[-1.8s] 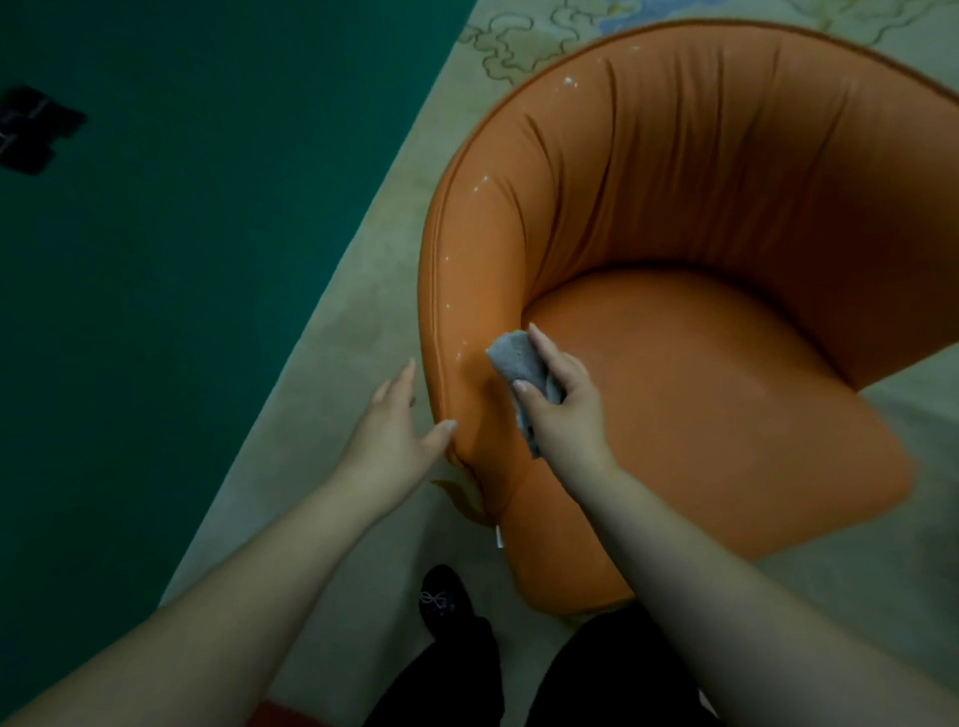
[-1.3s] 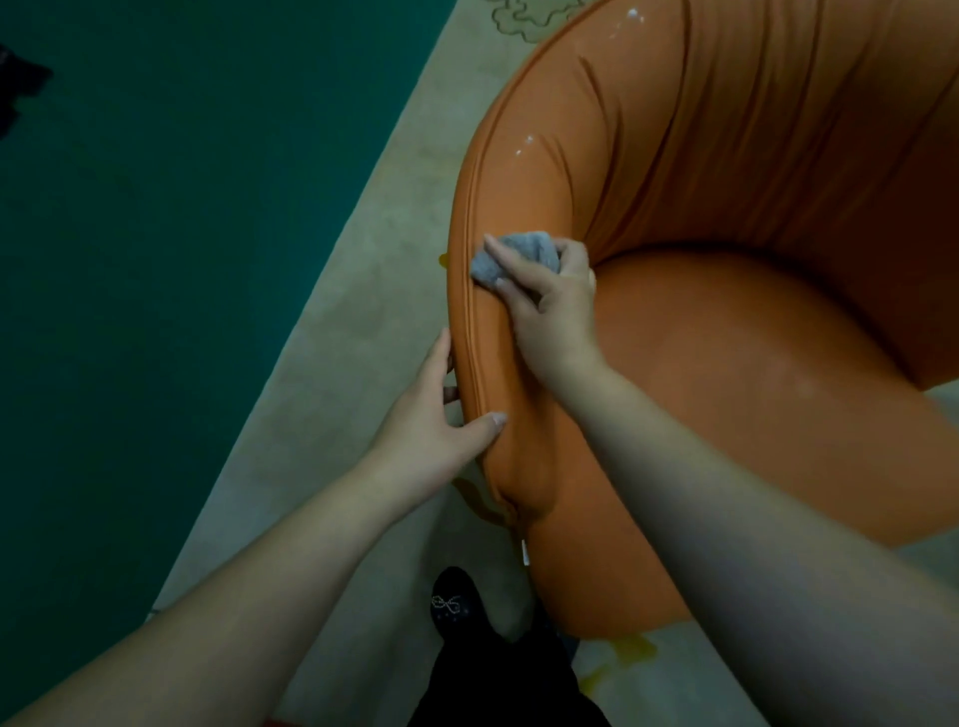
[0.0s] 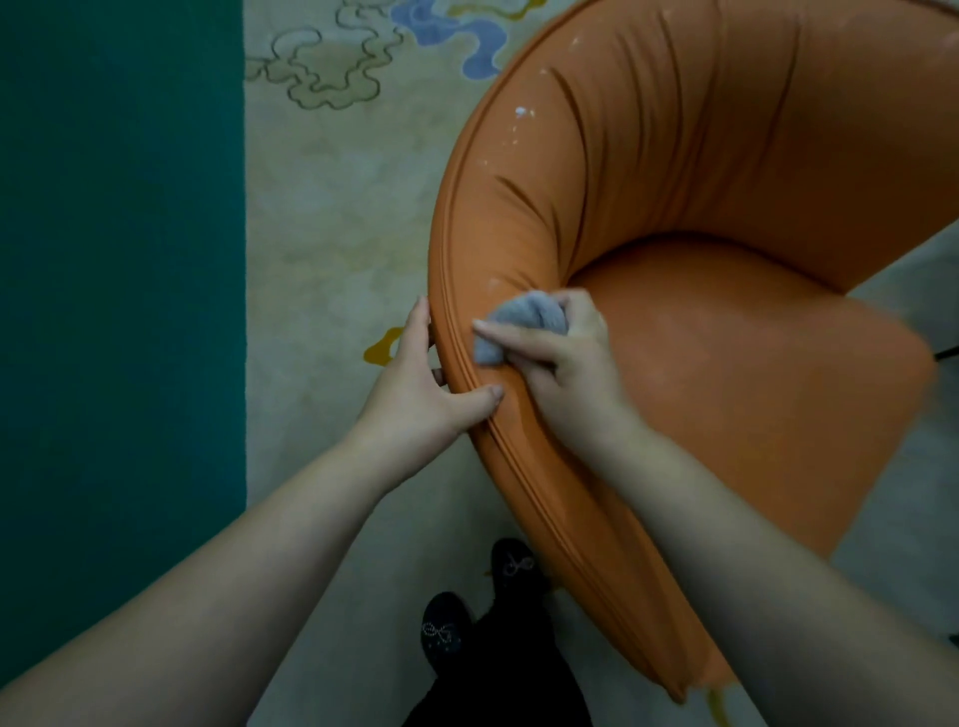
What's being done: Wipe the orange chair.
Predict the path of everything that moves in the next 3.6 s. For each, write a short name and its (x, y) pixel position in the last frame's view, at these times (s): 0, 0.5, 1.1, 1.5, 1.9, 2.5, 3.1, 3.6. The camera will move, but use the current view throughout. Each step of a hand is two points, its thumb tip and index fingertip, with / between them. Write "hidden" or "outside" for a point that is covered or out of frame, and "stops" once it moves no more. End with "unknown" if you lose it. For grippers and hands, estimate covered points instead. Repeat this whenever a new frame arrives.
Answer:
small gray cleaning cloth: (520, 322) (501, 237) (537, 91) (541, 109) (566, 90) (622, 37) (677, 12) outside
left hand: (502, 386)/(436, 282) (484, 300)/(439, 196) (487, 214)/(466, 113) (493, 160)/(492, 64) (526, 123)/(532, 34) (574, 43)/outside (600, 46)/outside (601, 23)/outside
right hand: (510, 347)/(482, 317) (497, 256)/(468, 227) (525, 113)/(507, 79) (527, 122)/(516, 84) (543, 106)/(551, 57) (601, 47)/(617, 8) (660, 6)/outside outside

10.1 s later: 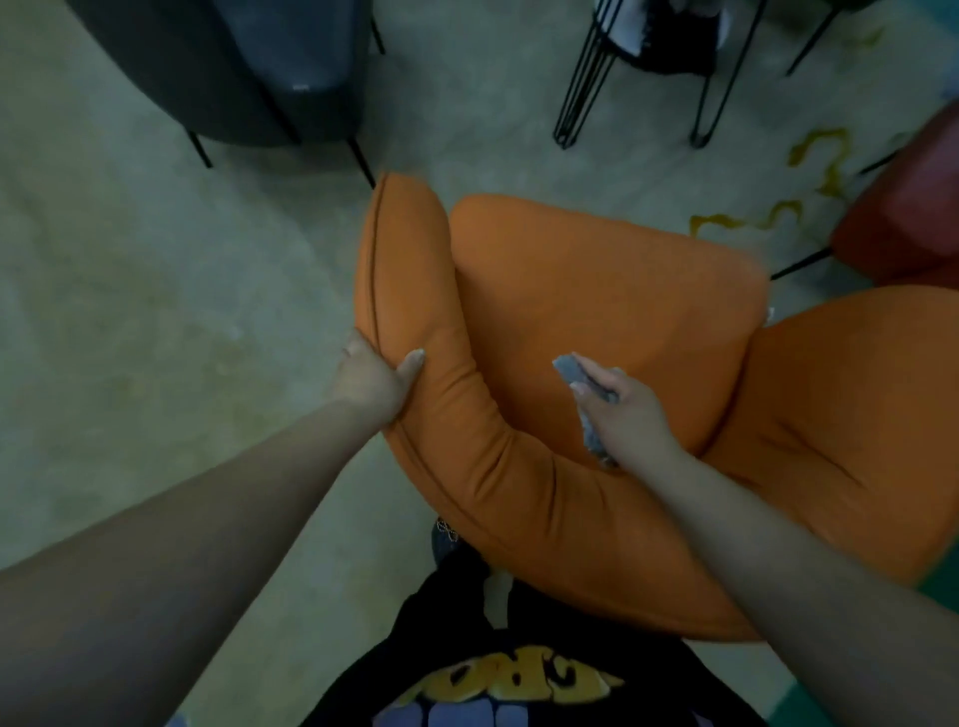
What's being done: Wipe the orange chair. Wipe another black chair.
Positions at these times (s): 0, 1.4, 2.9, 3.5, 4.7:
small gray cleaning cloth: (584, 394) (206, 278) outside outside outside
left hand: (418, 350)/(353, 333) (70, 358)/(68, 296) outside outside outside
right hand: (576, 382)/(572, 350) (188, 267)/(203, 236) outside outside outside

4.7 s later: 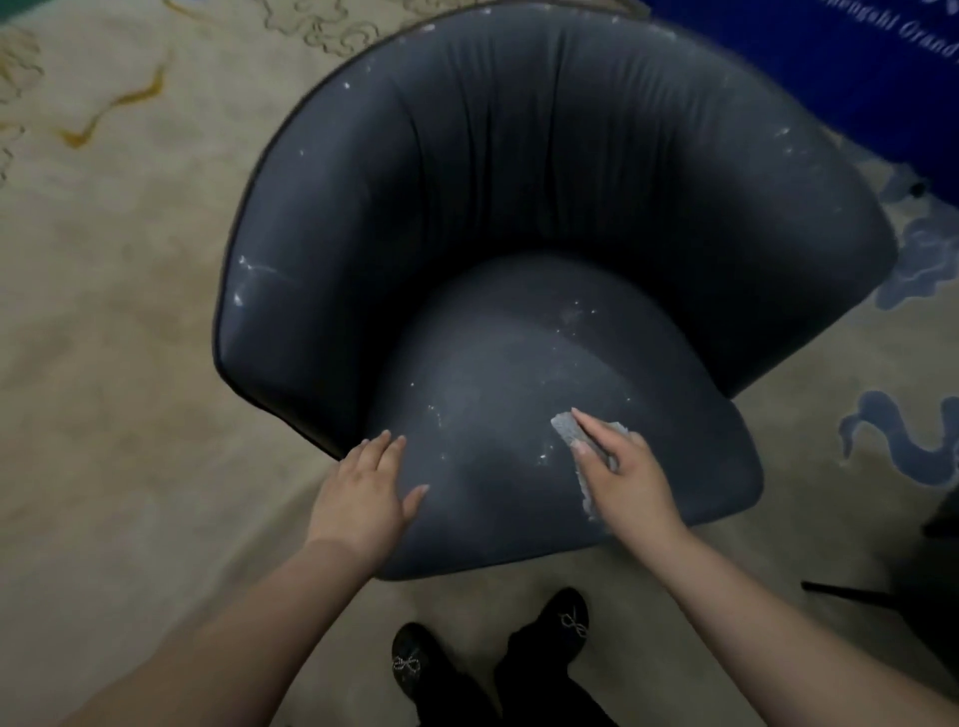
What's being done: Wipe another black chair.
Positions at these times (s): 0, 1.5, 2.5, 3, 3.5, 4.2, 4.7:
small gray cleaning cloth: (581, 447) (455, 392) (425, 406) (448, 337) (478, 340) (498, 411) (513, 431)
left hand: (427, 476)/(398, 424) (435, 498)/(417, 405) (436, 487)/(398, 423) (441, 462)/(402, 417) (459, 441)/(442, 403) (465, 424)/(466, 393) (491, 453)/(489, 410)
right hand: (574, 441)/(569, 408) (452, 401)/(442, 378) (419, 416)/(410, 394) (441, 339)/(443, 319) (471, 343)/(470, 322) (492, 414)/(486, 391) (504, 442)/(499, 419)

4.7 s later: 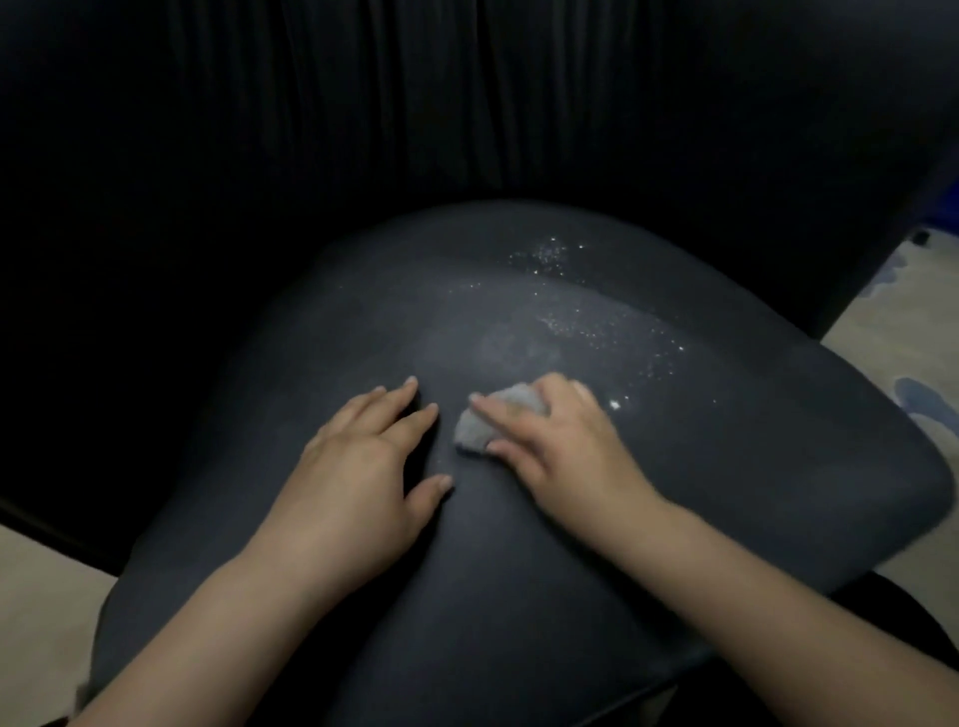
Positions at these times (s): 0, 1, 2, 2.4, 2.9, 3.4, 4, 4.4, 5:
small gray cleaning cloth: (496, 418) (621, 339) (679, 253) (610, 211) (564, 213) (523, 203) (458, 214) (431, 251) (342, 289)
left hand: (457, 470)/(441, 382) (521, 451)/(500, 369) (547, 388)/(513, 328) (553, 383)/(517, 324) (558, 377)/(519, 321) (511, 368)/(481, 317) (483, 378)/(455, 330) (481, 375)/(455, 326) (474, 378)/(449, 326)
right hand: (482, 445)/(463, 396) (610, 346)/(610, 300) (671, 271)/(683, 230) (616, 229)/(612, 191) (574, 223)/(556, 197) (532, 214)/(513, 193) (475, 226)/(455, 201) (454, 257)/(419, 235) (361, 289)/(312, 272)

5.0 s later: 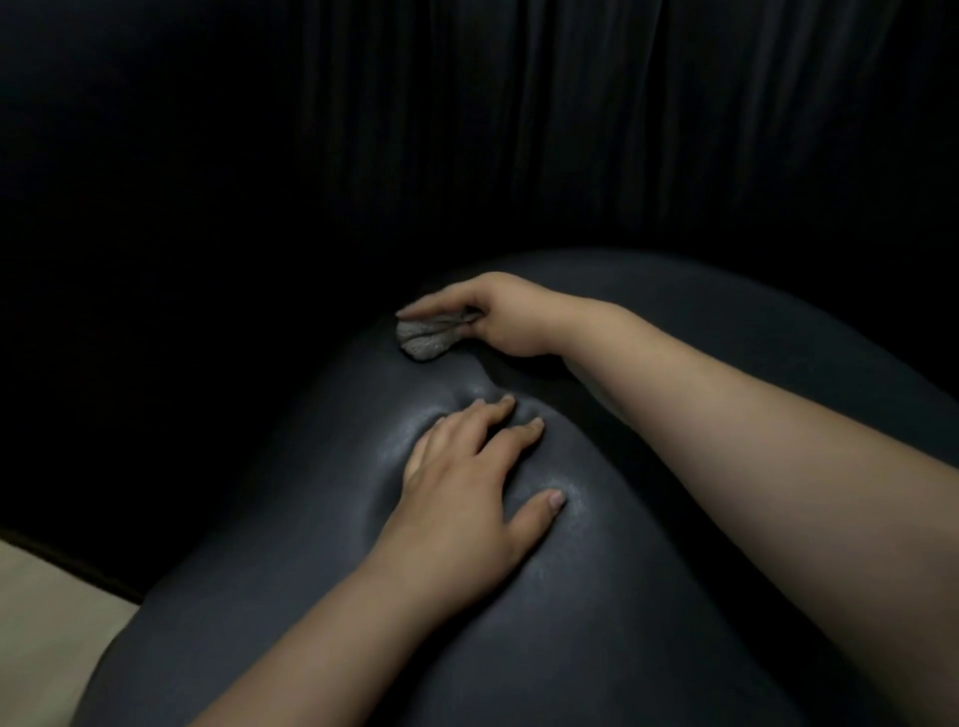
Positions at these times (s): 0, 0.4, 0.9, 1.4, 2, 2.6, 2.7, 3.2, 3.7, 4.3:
small gray cleaning cloth: (432, 333) (580, 353) (630, 332) (701, 374) (745, 400) (684, 473) (682, 472) (653, 454) (656, 472) (688, 374)
left hand: (563, 490)/(543, 406) (564, 489)/(543, 408) (585, 483)/(554, 399) (584, 482)/(554, 399) (582, 484)/(553, 402) (579, 482)/(553, 404) (580, 484)/(552, 405) (579, 483)/(551, 403) (581, 483)/(557, 399) (421, 528)/(406, 444)
right hand: (452, 336)/(404, 310) (608, 354)/(562, 335) (632, 341)/(608, 305) (703, 355)/(689, 326) (746, 405)/(731, 356) (636, 505)/(658, 420) (658, 510)/(657, 435) (637, 484)/(631, 434) (657, 487)/(643, 439) (686, 366)/(691, 357)

